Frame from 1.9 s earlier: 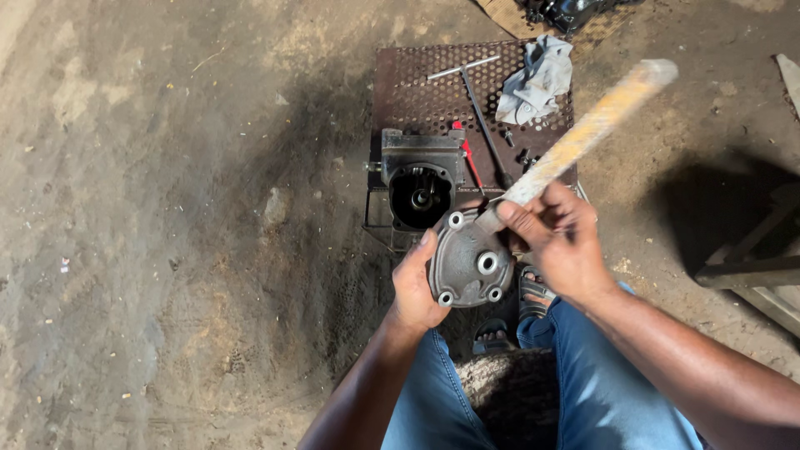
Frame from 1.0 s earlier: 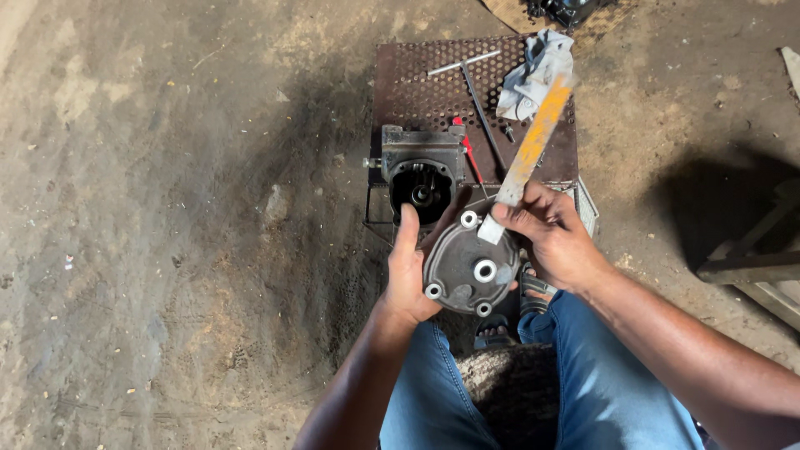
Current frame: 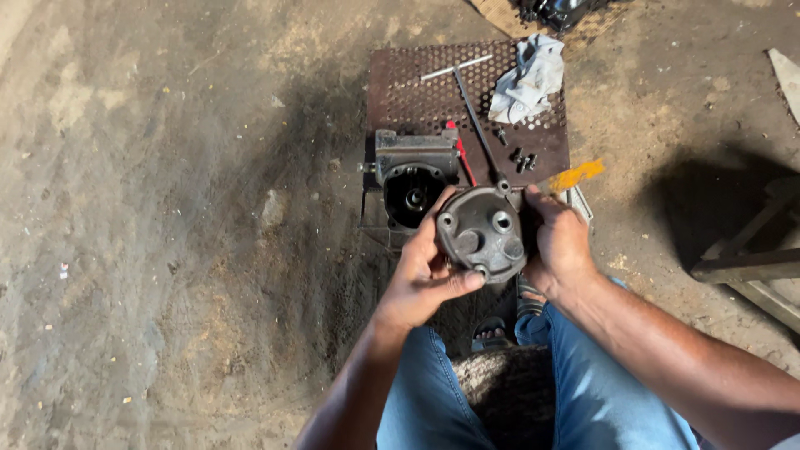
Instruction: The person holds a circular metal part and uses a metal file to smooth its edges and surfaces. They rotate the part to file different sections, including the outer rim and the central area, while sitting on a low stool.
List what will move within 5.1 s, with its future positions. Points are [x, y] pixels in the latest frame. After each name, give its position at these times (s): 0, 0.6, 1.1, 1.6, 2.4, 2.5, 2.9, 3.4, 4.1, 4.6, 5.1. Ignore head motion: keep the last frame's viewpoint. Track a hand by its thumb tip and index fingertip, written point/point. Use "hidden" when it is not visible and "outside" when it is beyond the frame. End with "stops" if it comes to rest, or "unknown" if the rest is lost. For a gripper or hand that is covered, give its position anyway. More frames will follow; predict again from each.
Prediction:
round gray metal cover: [481, 234] [461, 247] [417, 236] [413, 239] [417, 239] [418, 238] [418, 238] [418, 240] [416, 236] stops
flat yellow metal file blade: [560, 181] [542, 193] [542, 147] [516, 149] [601, 140] [530, 141] [571, 132] [523, 145] [591, 140] [522, 151] [517, 148]
left hand: [482, 279]/[457, 187] [489, 304]/[425, 183] [373, 243]/[420, 176] [374, 250]/[419, 175] [375, 249]/[425, 179] [377, 248]/[427, 179] [378, 247]/[428, 179] [374, 244]/[427, 178] [370, 242]/[419, 177] stops
right hand: [532, 188]/[521, 194] [518, 209]/[511, 206] [490, 209]/[488, 207] [482, 220]/[481, 220] [499, 209]/[498, 205] [491, 219]/[492, 214] [495, 213]/[498, 210] [485, 226]/[486, 222] [497, 216]/[498, 218] [483, 225]/[480, 220] [483, 226]/[479, 224]

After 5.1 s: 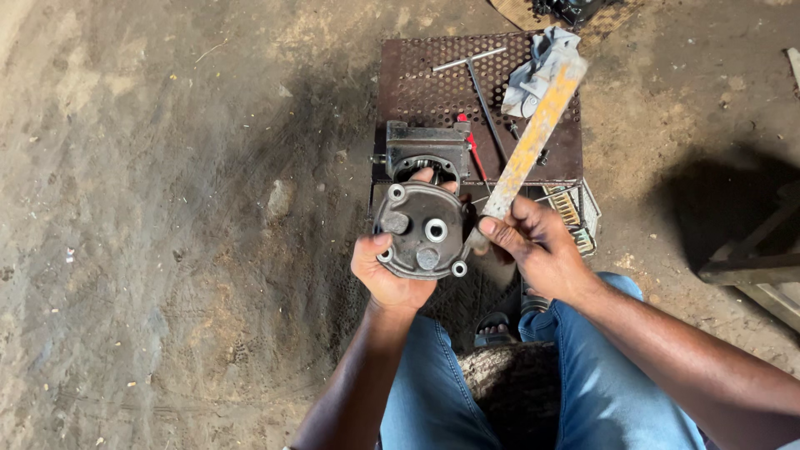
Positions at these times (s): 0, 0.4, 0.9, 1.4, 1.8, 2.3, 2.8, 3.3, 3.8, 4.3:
flat yellow metal file blade: [531, 148] [569, 144] [528, 159] [554, 150] [569, 149] [560, 157] [574, 159] [551, 163] [571, 158] [555, 164]
left hand: [380, 236]/[427, 174] [376, 234]/[424, 172] [373, 230]/[424, 172] [374, 229]/[423, 175] [372, 228]/[422, 176] [364, 217]/[418, 176] [368, 226]/[419, 182] stops
right hand: [494, 226]/[490, 223] [501, 216]/[494, 217] [490, 229]/[487, 233] [498, 224]/[494, 222] [497, 226]/[493, 228] [515, 205]/[519, 205] [519, 202]/[524, 207] [506, 210]/[513, 212] [511, 211]/[525, 217] [499, 225]/[507, 227]

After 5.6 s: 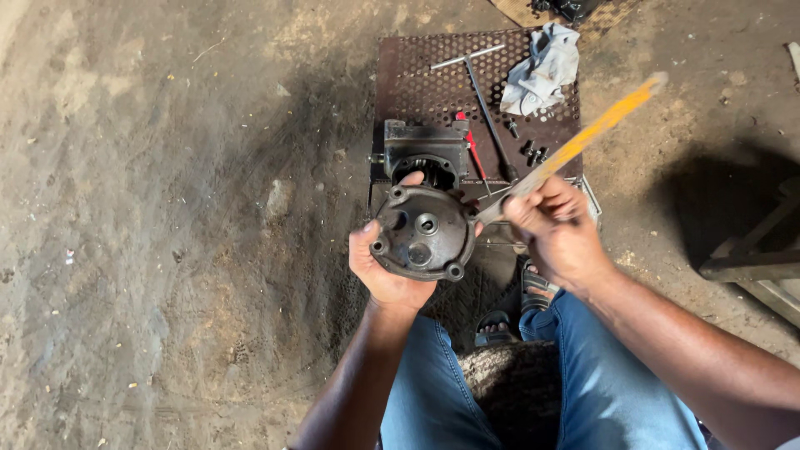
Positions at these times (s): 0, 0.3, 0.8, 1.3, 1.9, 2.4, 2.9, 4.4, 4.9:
flat yellow metal file blade: [569, 150] [575, 152] [556, 155] [545, 163] [539, 168] [573, 158] [530, 183] [579, 170] [597, 157]
right hand: [504, 208]/[516, 213] [507, 207]/[518, 210] [503, 213]/[515, 214] [496, 220]/[508, 219] [493, 223]/[505, 221] [508, 211]/[519, 214] [482, 245]/[478, 232] [503, 215]/[521, 222] [527, 195]/[534, 196]

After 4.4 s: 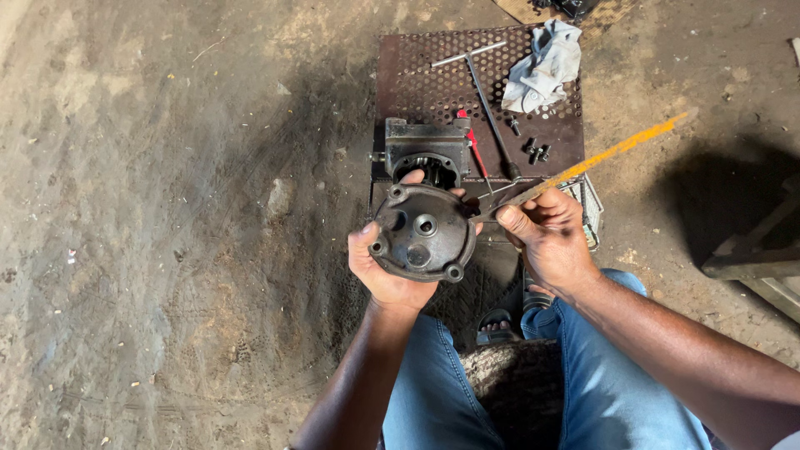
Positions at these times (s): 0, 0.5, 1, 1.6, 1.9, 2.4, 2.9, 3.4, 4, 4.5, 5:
flat yellow metal file blade: [582, 166] [600, 152] [568, 174] [564, 158] [538, 146] [536, 145] [544, 147] [533, 162] [539, 169] [521, 160] [530, 155]
left hand: [365, 225]/[419, 171] [363, 224]/[415, 173] [363, 221]/[416, 172] [367, 223]/[417, 172] [385, 236]/[416, 169] [415, 256]/[431, 170] [417, 252]/[417, 169] [414, 246]/[416, 169] [393, 233]/[407, 168] [405, 240]/[415, 169] [415, 247]/[432, 172]
right hand: [505, 212]/[524, 218] [530, 191]/[537, 192] [504, 208]/[519, 216] [500, 212]/[505, 216] [493, 218]/[493, 210] [483, 228]/[480, 211] [486, 231]/[490, 224] [486, 239]/[484, 226] [480, 236]/[486, 230] [484, 242]/[477, 229] [501, 226]/[492, 209]

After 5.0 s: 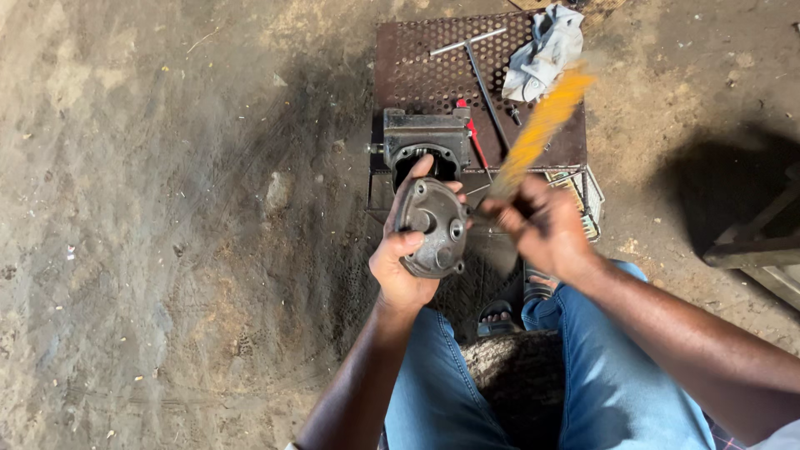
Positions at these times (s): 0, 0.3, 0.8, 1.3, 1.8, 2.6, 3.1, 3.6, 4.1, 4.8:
round gray metal cover: [430, 228] [451, 237] [450, 243] [450, 242] [451, 237] [452, 238] [443, 238] stops
flat yellow metal file blade: [530, 143] [582, 122] [576, 166] [511, 166] [530, 153] [527, 105] [598, 126] [500, 126] [549, 131] [483, 133]
left hand: [412, 238]/[429, 162] [433, 240]/[461, 182] [427, 215]/[464, 202] [430, 208]/[464, 205] [410, 200]/[459, 182] [402, 200]/[464, 192] [405, 190]/[467, 203] [407, 190]/[464, 201] [403, 192]/[462, 202] [403, 193]/[459, 197]
right hand: [501, 216]/[491, 198] [503, 197]/[512, 195] [491, 207]/[495, 196] [487, 216]/[494, 207] [488, 210]/[493, 196] [491, 202]/[500, 188] [509, 190]/[513, 183] [483, 211]/[491, 194] [490, 208]/[498, 195] [498, 200]/[492, 198]

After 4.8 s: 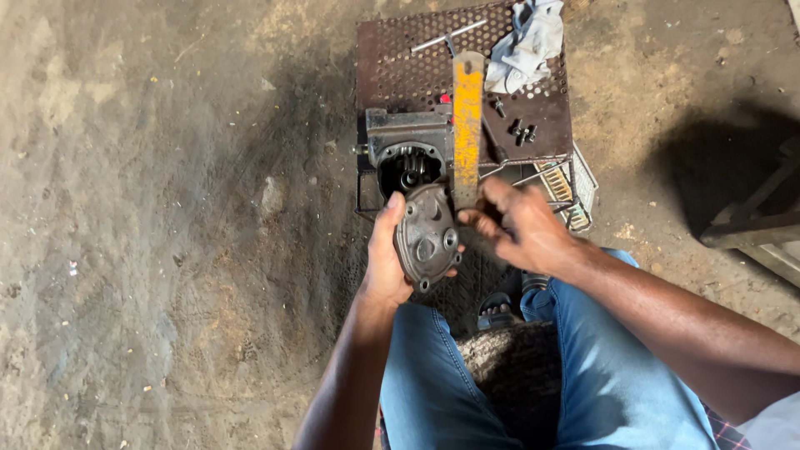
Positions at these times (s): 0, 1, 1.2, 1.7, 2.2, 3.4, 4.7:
flat yellow metal file blade: [466, 131] [459, 140] [499, 145] [497, 139] [565, 123] [562, 155] [539, 158]
left hand: [388, 197]/[446, 197] [390, 199]/[447, 199] [390, 200]/[445, 199] [387, 202]/[444, 199] [370, 198]/[439, 176] [398, 211]/[443, 182] [401, 209]/[446, 184]
right hand: [485, 198]/[480, 196] [479, 219]/[477, 210] [476, 210]/[474, 200] [476, 212]/[472, 199] [484, 188]/[491, 185] [473, 213]/[475, 203] [478, 212]/[480, 203]

